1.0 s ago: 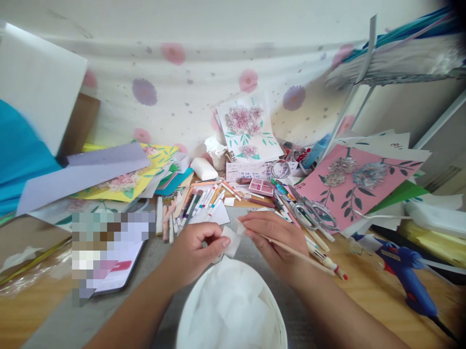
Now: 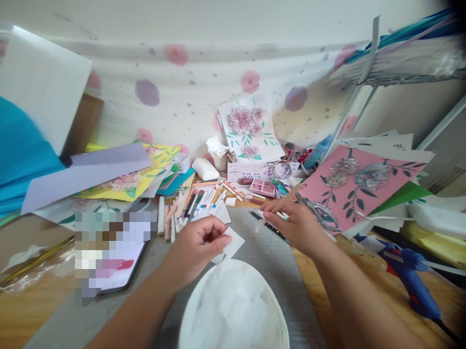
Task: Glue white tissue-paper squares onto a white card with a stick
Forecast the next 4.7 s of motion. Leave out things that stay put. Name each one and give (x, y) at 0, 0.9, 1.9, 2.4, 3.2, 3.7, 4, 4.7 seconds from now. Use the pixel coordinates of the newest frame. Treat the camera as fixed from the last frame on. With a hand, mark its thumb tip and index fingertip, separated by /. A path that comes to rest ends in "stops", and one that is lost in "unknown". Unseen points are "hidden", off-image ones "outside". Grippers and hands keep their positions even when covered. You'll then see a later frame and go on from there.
flat wooden stick: (285, 215) (279, 244) (279, 220) (281, 210) (274, 213) (289, 234) (287, 237) (287, 238)
left hand: (230, 237)/(225, 241) (230, 240)/(222, 251) (230, 237)/(231, 244) (230, 241)/(232, 249) (231, 242)/(234, 243) (229, 240)/(230, 242) stops
right hand: (263, 213)/(264, 220) (241, 241)/(231, 241) (250, 227)/(245, 231) (259, 214)/(256, 216) (255, 216)/(252, 221) (248, 237)/(242, 239) (248, 239)/(239, 241) (247, 239)/(239, 243)

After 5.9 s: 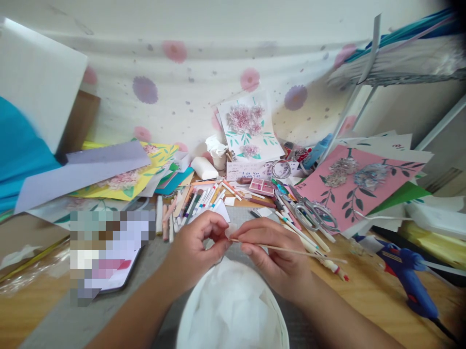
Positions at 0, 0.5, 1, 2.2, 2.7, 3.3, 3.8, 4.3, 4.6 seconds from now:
flat wooden stick: (288, 251) (287, 246) (288, 224) (279, 218) (277, 219) (280, 215) (281, 213) (286, 210) (288, 208)
left hand: (229, 239)/(225, 232) (228, 235)/(217, 233) (224, 233)/(218, 232) (223, 233)/(224, 238) (226, 233)/(226, 225) (223, 229)/(227, 237) stops
right hand: (243, 244)/(234, 246) (243, 241)/(233, 243) (255, 226)/(247, 229) (251, 222)/(246, 227) (251, 223)/(245, 225) (253, 220)/(247, 225) (254, 218)/(250, 222) (258, 215)/(254, 219) (262, 212)/(259, 217)

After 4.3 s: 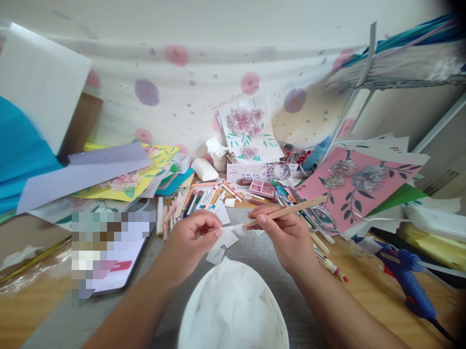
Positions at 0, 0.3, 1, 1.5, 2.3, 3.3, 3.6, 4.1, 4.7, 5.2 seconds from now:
flat wooden stick: (285, 211) (288, 210) (284, 210) (283, 218) (257, 213) (264, 208) (267, 205) (273, 205) (274, 207) (275, 211)
small stack of white tissue squares: (227, 238) (227, 239) (221, 236) (206, 241) hidden (237, 231) (239, 229) (238, 225) (230, 224) (228, 221)
thin white tissue square: (236, 229) (239, 227) (238, 232) (245, 260) hidden hidden hidden hidden hidden hidden
left hand: (220, 230)/(220, 236) (222, 229)/(220, 235) (231, 239)/(227, 231) (220, 240)/(217, 250) (214, 236)/(212, 241) (235, 229)/(234, 235) (237, 223)/(229, 237) (237, 222)/(234, 229) (237, 222)/(229, 235) (234, 221)/(231, 234)
right hand: (259, 216)/(254, 220) (262, 213)/(260, 218) (259, 215)/(257, 219) (268, 229)/(263, 234) (238, 229)/(240, 236) (251, 209)/(248, 218) (257, 205)/(255, 215) (261, 206)/(258, 214) (261, 209)/(256, 214) (259, 215)/(251, 217)

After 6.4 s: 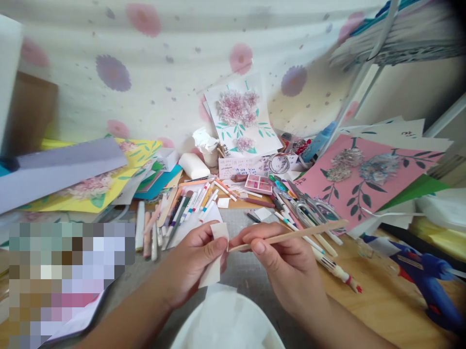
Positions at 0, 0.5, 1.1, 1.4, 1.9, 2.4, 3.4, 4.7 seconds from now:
flat wooden stick: (287, 237) (290, 237) (287, 230) (289, 222) (287, 217) (338, 303) (304, 265) (292, 226)
small stack of white tissue squares: (220, 237) (220, 237) (225, 243) (225, 243) (221, 255) (226, 252) (229, 261) (227, 251)
thin white tissue square: hidden hidden hidden (234, 247) (244, 264) (242, 281) (237, 334) hidden
left hand: (229, 237)/(225, 251) (231, 238)/(224, 253) (237, 250)/(229, 260) (222, 229)/(221, 243) (219, 240)/(213, 255) (225, 239)/(214, 252) (230, 244)/(216, 262) (225, 237)/(212, 258)
right hand: (252, 242)/(245, 243) (253, 240)/(244, 242) (255, 234)/(245, 236) (266, 223)/(261, 231) (276, 214)/(271, 225) unknown

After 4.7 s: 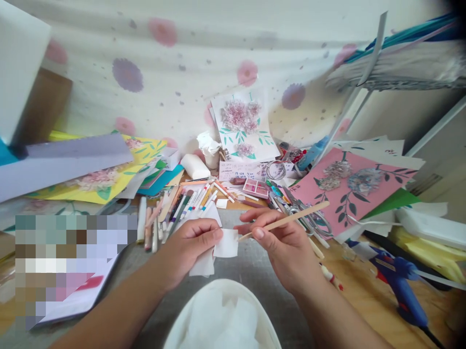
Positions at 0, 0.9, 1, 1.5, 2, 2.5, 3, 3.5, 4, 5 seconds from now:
flat wooden stick: (284, 221) (286, 215) (287, 216) (296, 217) (294, 231) (295, 238) (295, 237) (295, 237) (293, 212) (290, 237)
small stack of white tissue squares: (226, 243) (232, 242) (232, 243) (229, 243) (229, 245) (228, 246) (229, 248) (230, 250) (231, 247) (235, 247)
left hand: (226, 230)/(212, 249) (220, 254)/(228, 248) (221, 255)/(228, 251) (224, 253)/(225, 250) (224, 251)/(222, 250) (222, 252)/(218, 249) (223, 253)/(217, 252) (224, 256)/(220, 254) (226, 251)/(226, 247) (227, 245)/(229, 253)
right hand: (253, 229)/(255, 230) (259, 217)/(260, 221) (258, 218)/(260, 222) (264, 223)/(264, 226) (254, 239)/(253, 241) (250, 242)/(248, 244) (250, 245)/(247, 247) (251, 243)/(247, 247) (258, 217)/(256, 222) (249, 245)/(247, 242)

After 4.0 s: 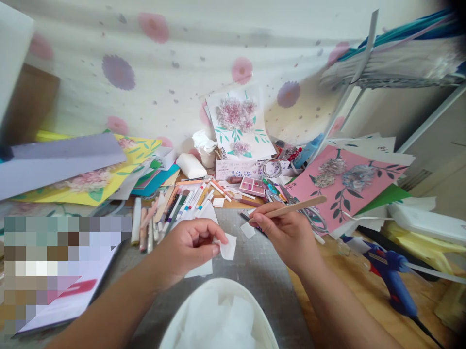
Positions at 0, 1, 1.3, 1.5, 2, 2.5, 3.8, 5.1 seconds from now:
flat wooden stick: (288, 209) (285, 235) (285, 237) (285, 240) (289, 238) (278, 228) (298, 207) (290, 231)
small stack of white tissue squares: (227, 246) (231, 247) (230, 247) (228, 245) (225, 241) (233, 244) (225, 240) (223, 255)
left hand: (222, 250)/(223, 247) (223, 245)/(225, 252) (220, 244)/(223, 249) (220, 245)/(221, 243) (221, 244)/(219, 239) (222, 244)/(227, 247) (216, 240)/(211, 253) (224, 246)/(221, 252)
right hand: (254, 215)/(252, 221) (245, 243)/(242, 241) (241, 246)/(238, 244) (240, 248)/(235, 247) (242, 243)/(238, 240) (241, 236)/(238, 234) (269, 202)/(269, 208) (256, 241)/(255, 236)

